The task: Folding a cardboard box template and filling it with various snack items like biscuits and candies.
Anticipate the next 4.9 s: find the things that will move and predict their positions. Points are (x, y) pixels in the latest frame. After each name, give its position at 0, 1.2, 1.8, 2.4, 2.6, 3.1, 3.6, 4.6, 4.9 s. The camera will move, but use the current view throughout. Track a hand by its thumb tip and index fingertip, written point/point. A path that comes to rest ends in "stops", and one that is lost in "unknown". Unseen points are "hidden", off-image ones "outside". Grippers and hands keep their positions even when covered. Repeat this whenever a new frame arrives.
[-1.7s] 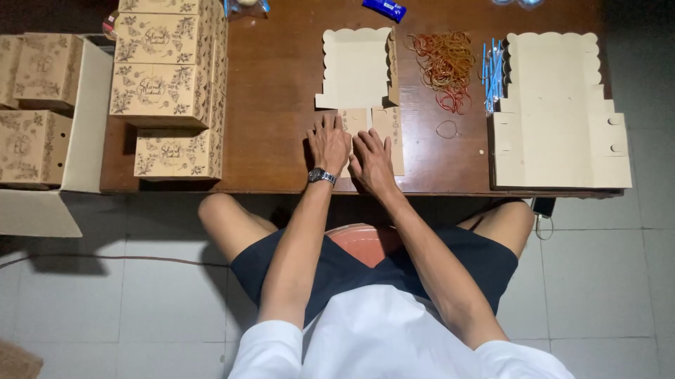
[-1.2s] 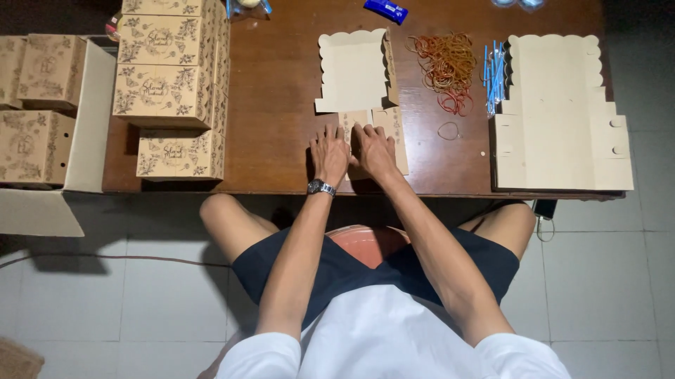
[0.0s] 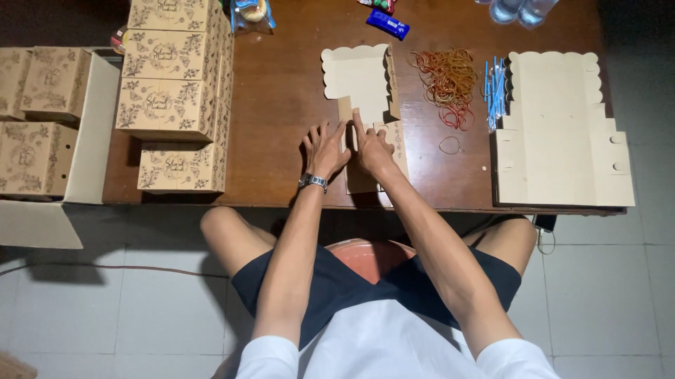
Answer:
left hand: (347, 151)/(345, 122) (343, 120)/(338, 100) (336, 140)/(339, 120) (341, 126)/(339, 111) (341, 115)/(336, 103) (342, 116)/(325, 91) (339, 116)/(340, 99) (336, 86)/(329, 71) (328, 79)/(329, 60)
right hand: (367, 154)/(356, 112) (361, 144)/(350, 125) (360, 148)/(350, 124) (364, 143)/(351, 127) (358, 130)/(352, 131) (359, 123)/(350, 91) (353, 123)/(341, 92) (350, 116)/(343, 100) (352, 116)/(345, 103)

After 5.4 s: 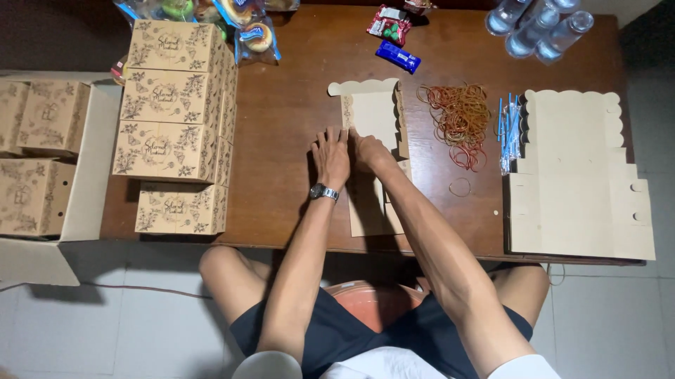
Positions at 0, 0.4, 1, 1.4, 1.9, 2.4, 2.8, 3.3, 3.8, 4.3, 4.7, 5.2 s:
left hand: (340, 144)/(346, 130) (348, 133)/(344, 118) (344, 113)/(335, 100) (344, 113)/(336, 95) (338, 109)/(339, 92) (343, 117)/(341, 96) (349, 109)/(345, 103) (342, 95)/(345, 88) (340, 103)/(347, 100) (353, 117)/(351, 107) stops
right hand: (361, 158)/(352, 137) (362, 152)/(353, 136) (363, 153)/(351, 133) (364, 158)/(351, 128) (363, 154)/(351, 130) (363, 154)/(351, 130) (379, 102)/(373, 98) (395, 95)/(393, 80) (400, 99)/(396, 96) (399, 111)/(396, 104) (381, 114)/(363, 99) (390, 111)/(376, 99)

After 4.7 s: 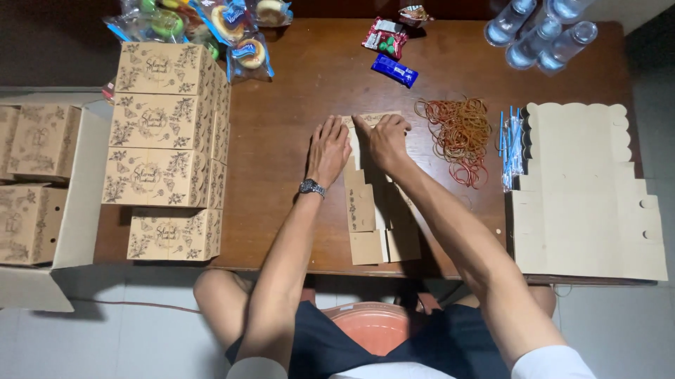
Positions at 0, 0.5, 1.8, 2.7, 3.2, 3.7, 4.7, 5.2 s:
brown cardboard box template with scalloped lid: (380, 184) (378, 183) (373, 184) (370, 192) (372, 208) (370, 208) (369, 194) (368, 190)
left hand: (348, 139)/(346, 127) (346, 138)/(345, 127) (340, 129)/(338, 119) (370, 224)/(339, 196) (338, 238)/(354, 222) (365, 260)/(340, 216) (348, 229)/(340, 216) (338, 222)/(336, 211)
right hand: (376, 133)/(357, 117) (385, 129)/(371, 116) (396, 125)/(392, 118) (377, 226)/(409, 200) (416, 223)/(418, 199) (393, 268)/(410, 221) (399, 215)/(415, 210) (349, 232)/(346, 226)

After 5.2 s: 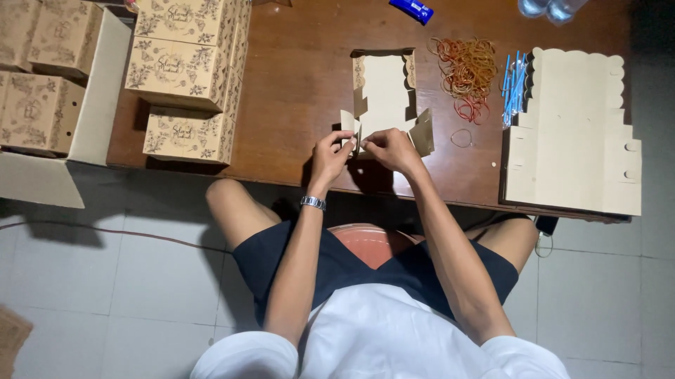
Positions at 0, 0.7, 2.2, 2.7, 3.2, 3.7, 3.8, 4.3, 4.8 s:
left hand: (353, 138)/(352, 130) (357, 148)/(356, 135) (360, 151)/(358, 136) (356, 148)/(357, 136) (365, 154)/(351, 139) (359, 151)/(350, 146) (360, 152)/(352, 145) (360, 148)/(353, 145) (432, 171)/(431, 161)
right hand: (364, 146)/(361, 144) (362, 147)/(359, 144) (362, 152)/(359, 144) (363, 149)/(360, 142) (361, 143)/(362, 140) (368, 146)/(360, 141) (367, 144)/(359, 138) (367, 145)/(365, 136) (434, 157)/(433, 156)

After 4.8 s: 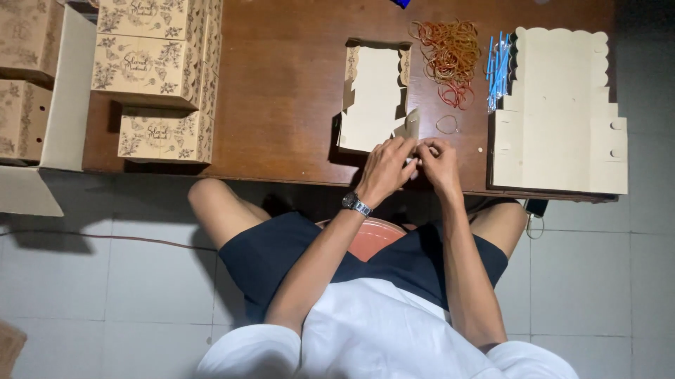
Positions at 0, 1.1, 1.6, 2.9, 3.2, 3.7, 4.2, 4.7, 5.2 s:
brown cardboard box template with scalloped lid: (376, 103) (375, 101) (374, 102) (364, 100) stops
left hand: (416, 161)/(414, 151) (407, 151)/(407, 126) (401, 147)/(400, 130) (402, 144)/(399, 132) (403, 142)/(399, 129) (401, 142)/(399, 131) (361, 112)/(356, 93) (341, 107)/(342, 90) (349, 109)/(340, 101)
right hand: (418, 147)/(417, 146) (404, 142)/(406, 145) (405, 142)/(406, 145) (408, 139)/(408, 139) (406, 136)/(403, 139) (401, 138)/(399, 138) (395, 123)/(413, 108) (385, 107)/(388, 82) (381, 101)/(389, 98)

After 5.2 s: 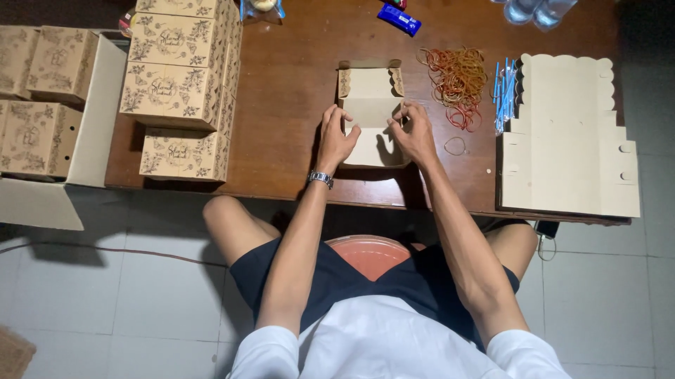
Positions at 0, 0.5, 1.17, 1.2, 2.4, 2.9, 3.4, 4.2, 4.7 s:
left hand: (358, 128)/(350, 121) (354, 126)/(333, 110) (345, 125)/(342, 119) (344, 125)/(342, 119) (334, 137)/(330, 127) (343, 137)/(333, 128) (341, 139)/(335, 130) stops
right hand: (389, 121)/(397, 118) (385, 121)/(414, 101) (344, 123)/(343, 122) (343, 122)/(342, 122) (353, 130)/(348, 130) (346, 131)/(343, 131) (348, 134)/(348, 135) stops

